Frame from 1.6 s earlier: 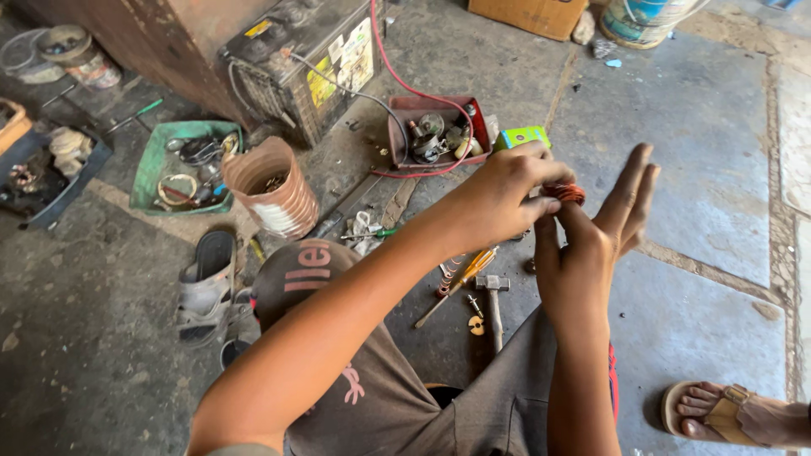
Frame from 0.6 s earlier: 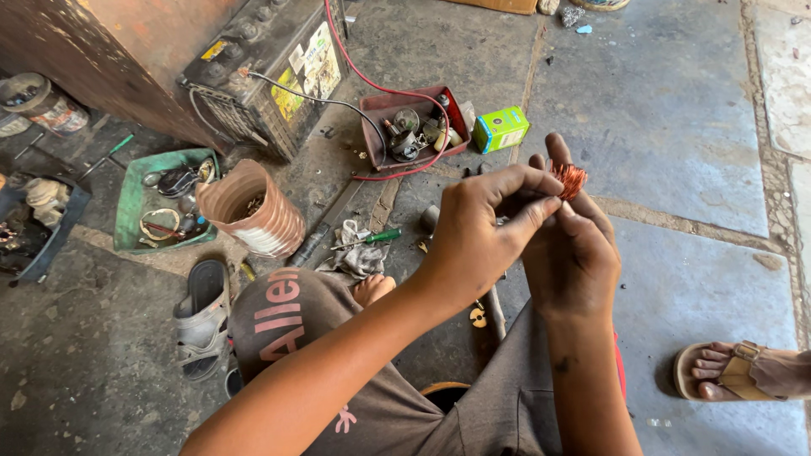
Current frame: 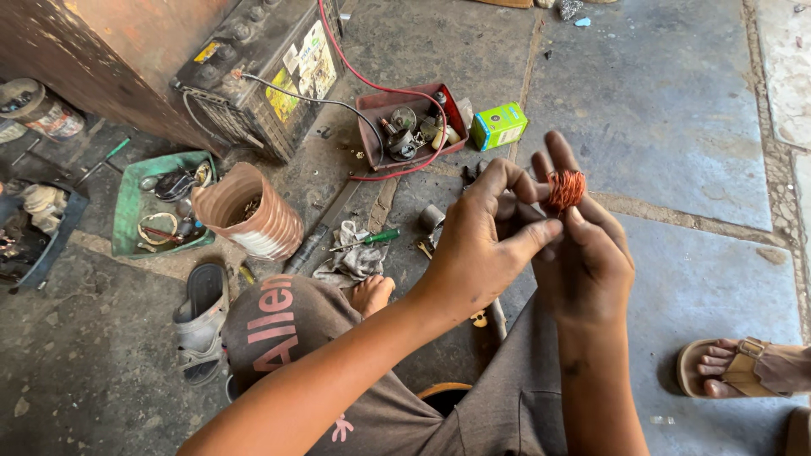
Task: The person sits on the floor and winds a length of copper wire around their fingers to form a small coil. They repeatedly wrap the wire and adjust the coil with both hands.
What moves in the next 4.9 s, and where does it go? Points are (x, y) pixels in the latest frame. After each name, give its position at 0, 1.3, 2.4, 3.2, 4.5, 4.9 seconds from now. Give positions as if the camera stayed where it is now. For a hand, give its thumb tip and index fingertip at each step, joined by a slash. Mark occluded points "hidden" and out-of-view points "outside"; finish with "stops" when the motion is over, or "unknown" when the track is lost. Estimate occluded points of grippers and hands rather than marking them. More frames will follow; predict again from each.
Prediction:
copper wire coil: (566, 190) (535, 232) (531, 207) (534, 206) (531, 242) (546, 199)
left hand: (557, 223)/(531, 203) (521, 197)/(494, 206) (526, 211)/(511, 209) (527, 216)/(511, 214) (522, 214)/(510, 229) (533, 206)/(527, 211)
right hand: (567, 219)/(542, 178) (534, 266)/(516, 248) (510, 240)/(504, 210) (517, 237)/(519, 221) (529, 264)/(518, 241) (530, 222)/(532, 199)

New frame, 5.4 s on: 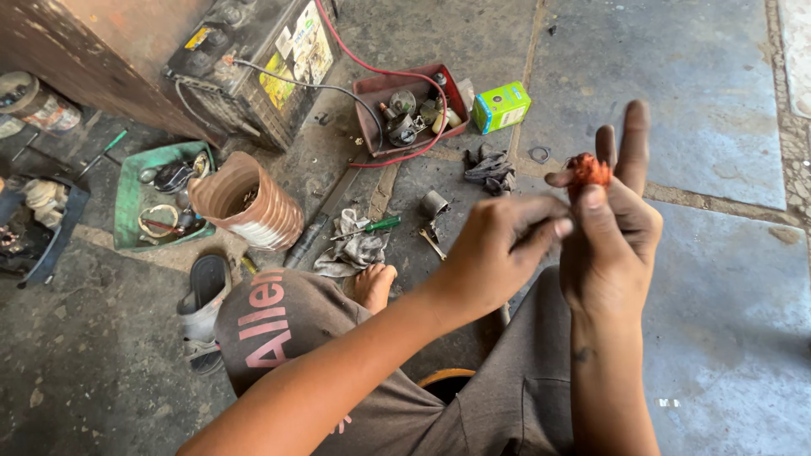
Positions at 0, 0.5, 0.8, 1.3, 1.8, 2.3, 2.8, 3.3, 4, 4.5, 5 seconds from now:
copper wire coil: (589, 172) (572, 223) (535, 221) (541, 203) (548, 182) (595, 193) (557, 250) (565, 210) (570, 194) (611, 212) (558, 243)
left hand: (570, 227)/(571, 222) (541, 206)/(541, 228) (519, 191)/(507, 208) (538, 200)/(527, 191) (547, 207)/(535, 203) (558, 228)/(559, 246) (526, 193)/(506, 224) (549, 214)/(530, 215) (553, 222)/(546, 209) (573, 248)/(575, 265) (533, 214)/(522, 229)
right hand: (594, 195)/(562, 185) (619, 243)/(562, 234) (538, 254)/(541, 241) (541, 216)/(508, 187) (575, 206)/(530, 188) (594, 217)/(568, 201) (579, 281)/(559, 263) (550, 250)/(546, 223) (573, 232)/(548, 203) (640, 241)/(587, 234) (564, 277)/(546, 259)

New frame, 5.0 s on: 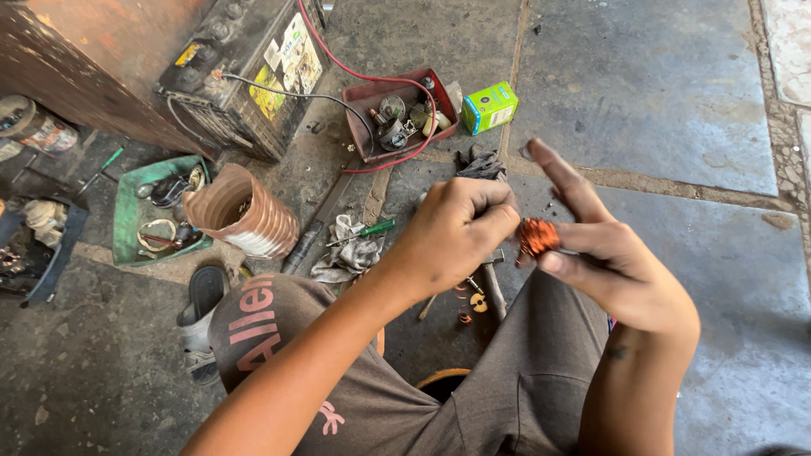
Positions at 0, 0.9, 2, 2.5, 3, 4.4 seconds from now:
copper wire coil: (537, 237) (562, 179) (534, 185) (566, 180) (575, 227) (538, 234)
left hand: (512, 209)/(504, 225) (553, 248)/(547, 253) (515, 192)/(499, 208) (565, 236)/(564, 246) (521, 183)/(513, 216) (529, 197)/(521, 211)
right hand: (544, 269)/(527, 252) (584, 187)/(543, 187) (524, 207)/(528, 201) (567, 193)/(540, 192) (608, 250)/(565, 245) (537, 258)/(527, 261)

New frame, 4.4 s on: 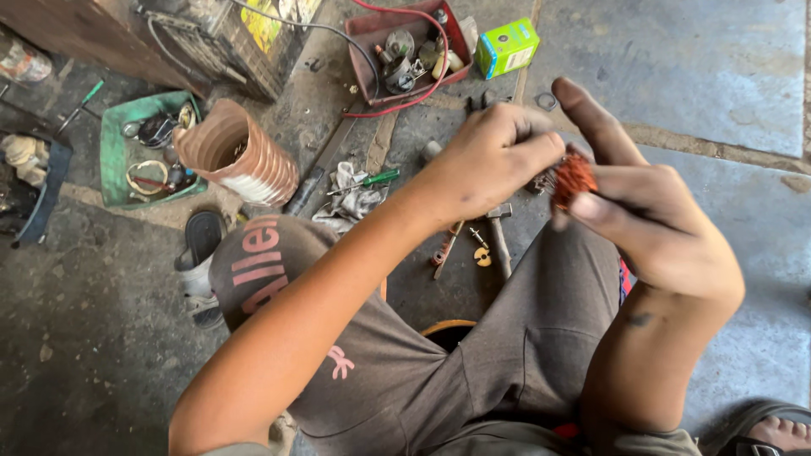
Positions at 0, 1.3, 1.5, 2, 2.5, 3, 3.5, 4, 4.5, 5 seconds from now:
copper wire coil: (572, 181) (608, 154) (598, 208) (564, 142) (635, 122) (566, 201) (571, 163) (576, 118) (634, 117) (611, 203)
left hand: (563, 140)/(550, 157) (585, 200)/(577, 224) (566, 190)/(570, 211) (554, 135)/(538, 139) (588, 193)/(588, 181) (555, 151)/(542, 162) (561, 138)/(589, 114) (566, 127)/(580, 45) (604, 195)/(579, 151) (575, 192)/(580, 207)
right hand: (573, 206)/(557, 210) (635, 180)/(577, 183) (617, 238)/(561, 222) (538, 172)/(530, 157) (626, 145)/(598, 122) (568, 231)/(543, 223) (548, 193)/(519, 162) (566, 160)/(541, 139) (643, 139)/(606, 121) (680, 216)/(594, 207)

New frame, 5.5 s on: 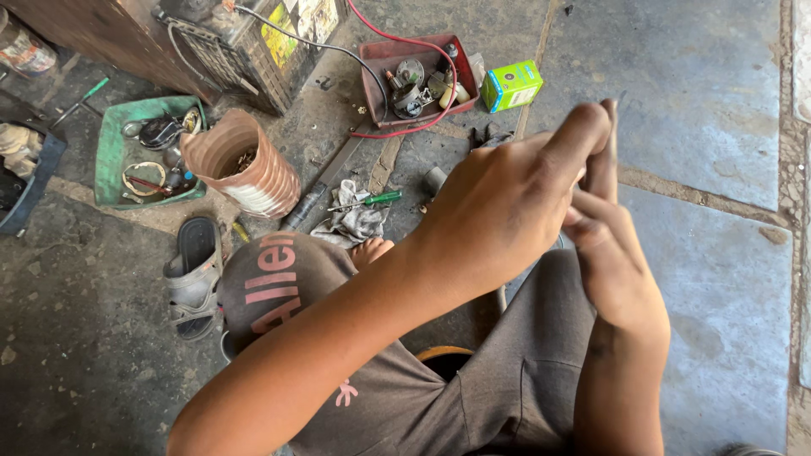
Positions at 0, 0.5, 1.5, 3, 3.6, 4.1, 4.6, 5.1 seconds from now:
copper wire coil: (638, 212) (642, 179) (608, 175) (638, 186) (563, 206) (630, 254) (620, 205) (604, 204)
left hand: (583, 172)/(585, 137) (604, 213)/(592, 166) (629, 224)/(648, 216) (625, 245)/(610, 263) (577, 184)/(552, 190) (594, 222)/(596, 224) (577, 249)/(556, 247) (592, 203)/(567, 209)
right hand: (572, 220)/(530, 191) (663, 227)/(609, 191) (639, 183)/(587, 173) (644, 211)/(609, 209) (618, 242)/(549, 187) outside/(621, 234) (775, 219)/(589, 200) (730, 248)/(583, 177)

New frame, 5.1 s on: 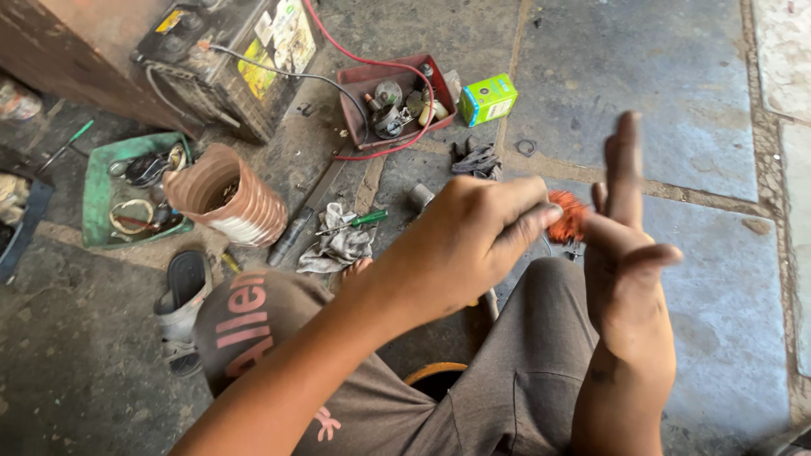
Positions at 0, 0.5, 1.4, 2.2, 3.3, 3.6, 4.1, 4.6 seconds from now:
copper wire coil: (565, 218) (564, 287) (626, 199) (598, 189) (574, 234) (673, 273) (656, 239) (551, 214)
left hand: (554, 218)/(532, 224) (550, 232)/(538, 258) (554, 226)/(537, 238) (562, 232)/(544, 239) (558, 208)/(554, 246) (545, 196)/(540, 221) (536, 212)/(527, 229) (525, 171)/(511, 197)
right hand: (678, 257)/(547, 191) (683, 281)/(556, 271) (805, 252)/(603, 231) (692, 265)/(575, 171) (604, 250)/(554, 232) (700, 296)/(615, 260) (700, 274)/(604, 233) (581, 215)/(551, 196)

